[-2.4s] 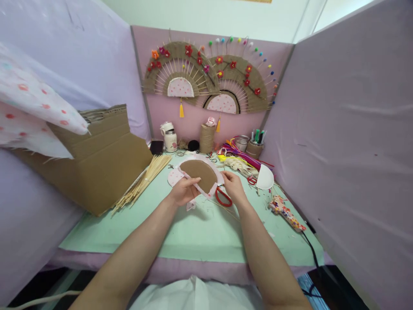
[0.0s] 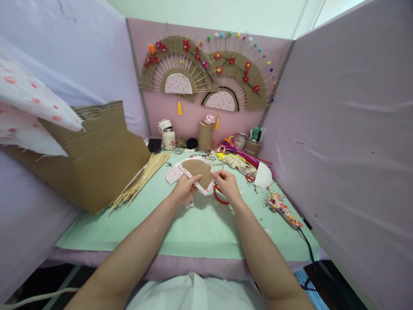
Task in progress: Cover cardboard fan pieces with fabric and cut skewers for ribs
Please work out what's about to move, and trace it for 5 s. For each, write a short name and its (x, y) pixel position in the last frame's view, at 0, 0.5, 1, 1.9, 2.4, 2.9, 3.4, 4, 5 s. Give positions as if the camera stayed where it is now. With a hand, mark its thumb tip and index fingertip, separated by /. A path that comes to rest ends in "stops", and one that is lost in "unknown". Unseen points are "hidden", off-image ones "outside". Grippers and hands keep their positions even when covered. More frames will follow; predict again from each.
fabric-edged cardboard semicircle: (198, 174) (199, 174) (193, 170) (192, 168) (194, 169) (200, 173) (202, 175) stops
floral-patterned hot glue gun: (282, 208) (282, 208) (282, 208) (280, 204) (282, 195) (242, 194) (231, 191) stops
left hand: (202, 176)/(202, 167) (202, 176)/(202, 167) (195, 172)/(193, 164) (195, 171)/(195, 161) (196, 172)/(195, 162) (202, 176)/(202, 166) (205, 177)/(205, 170) stops
right hand: (211, 173)/(213, 179) (212, 172)/(212, 174) (241, 162)/(235, 169) (280, 209)/(286, 205) (284, 201)/(283, 197) (243, 196)/(243, 205) (231, 196)/(234, 213) (231, 197)/(233, 216) (231, 197)/(235, 216)

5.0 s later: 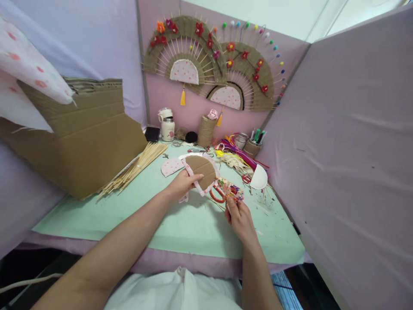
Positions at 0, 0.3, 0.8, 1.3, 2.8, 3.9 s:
fabric-edged cardboard semicircle: (201, 171) (202, 172) (203, 174) (205, 176) (208, 183) (199, 169)
left hand: (203, 176)/(204, 168) (205, 176)/(205, 169) (207, 179)/(208, 172) (208, 182)/(210, 175) (210, 189)/(217, 182) (200, 172)/(201, 163)

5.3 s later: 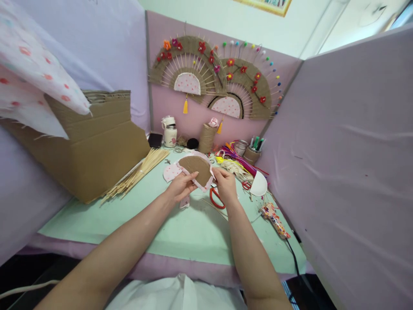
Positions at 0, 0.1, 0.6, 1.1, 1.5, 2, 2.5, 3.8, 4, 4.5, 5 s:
fabric-edged cardboard semicircle: (196, 170) (196, 169) (193, 167) (193, 167) (196, 169) (202, 176) (199, 175) (203, 180) (205, 182) stops
left hand: (198, 173)/(199, 166) (198, 173)/(199, 166) (196, 170)/(196, 163) (197, 171)/(196, 164) (201, 174)/(201, 166) (204, 180)/(207, 175) (204, 178)/(205, 171) (207, 184)/(208, 177) (208, 187)/(210, 180) stops
right hand: (212, 169)/(209, 174) (213, 169)/(210, 174) (219, 166)/(209, 167) (211, 169)/(206, 170) (210, 170)/(207, 172) (213, 172)/(209, 176) (213, 170)/(210, 173) (213, 170)/(211, 177) (222, 167)/(211, 177) (212, 174)/(214, 182) (211, 172)/(211, 181)

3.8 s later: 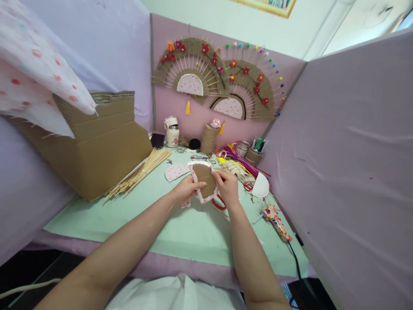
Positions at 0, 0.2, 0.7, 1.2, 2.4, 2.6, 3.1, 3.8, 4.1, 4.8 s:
fabric-edged cardboard semicircle: (205, 180) (207, 182) (207, 186) (207, 184) (203, 177) (203, 177) (199, 174) (197, 173) stops
left hand: (208, 184)/(209, 177) (210, 187)/(212, 181) (209, 190)/(212, 184) (210, 188)/(211, 181) (206, 181)/(207, 174) (207, 182)/(207, 174) (204, 177)/(205, 170) (202, 175)/(202, 167) (200, 174)/(200, 166) (198, 173)/(199, 167)
right hand: (215, 171)/(213, 178) (224, 167)/(213, 177) (214, 174)/(216, 183) (213, 172)/(212, 181) (225, 167)/(210, 176) (212, 172)/(211, 179) stops

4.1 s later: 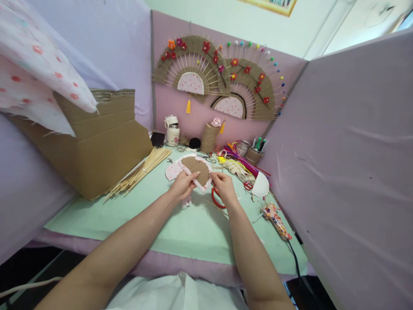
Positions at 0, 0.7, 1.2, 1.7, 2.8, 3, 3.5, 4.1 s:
left hand: (201, 173)/(200, 165) (198, 172)/(199, 165) (199, 171)/(197, 164) (199, 171)/(198, 165) (195, 170)/(195, 163) (193, 168)/(194, 162) (198, 171)/(199, 163) (203, 174)/(203, 165)
right hand: (211, 171)/(211, 180) (212, 173)/(212, 179) (208, 173)/(208, 178) (213, 170)/(211, 177) (205, 178)/(207, 176) (207, 175)/(207, 177) (210, 172)/(210, 178) (212, 170)/(214, 181)

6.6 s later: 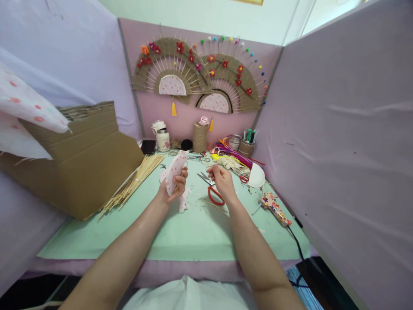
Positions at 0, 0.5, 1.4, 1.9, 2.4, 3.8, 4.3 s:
fabric-edged cardboard semicircle: (176, 172) (189, 177) (195, 178) (201, 178) (204, 179) stops
floral-patterned hot glue gun: (274, 208) (272, 204) (277, 190) (227, 191) (217, 191) stops
left hand: (180, 172)/(184, 166) (185, 170)/(192, 168) (193, 173)/(194, 170) (198, 179)/(200, 175) (201, 185)/(205, 180) (203, 185)/(205, 182) (203, 184)/(204, 185)
right hand: (215, 164)/(208, 173) (275, 202)/(277, 202) (276, 198)/(273, 202) (220, 198)/(216, 200) (209, 198)/(206, 199) (211, 196)/(208, 196) (212, 195)/(209, 196)

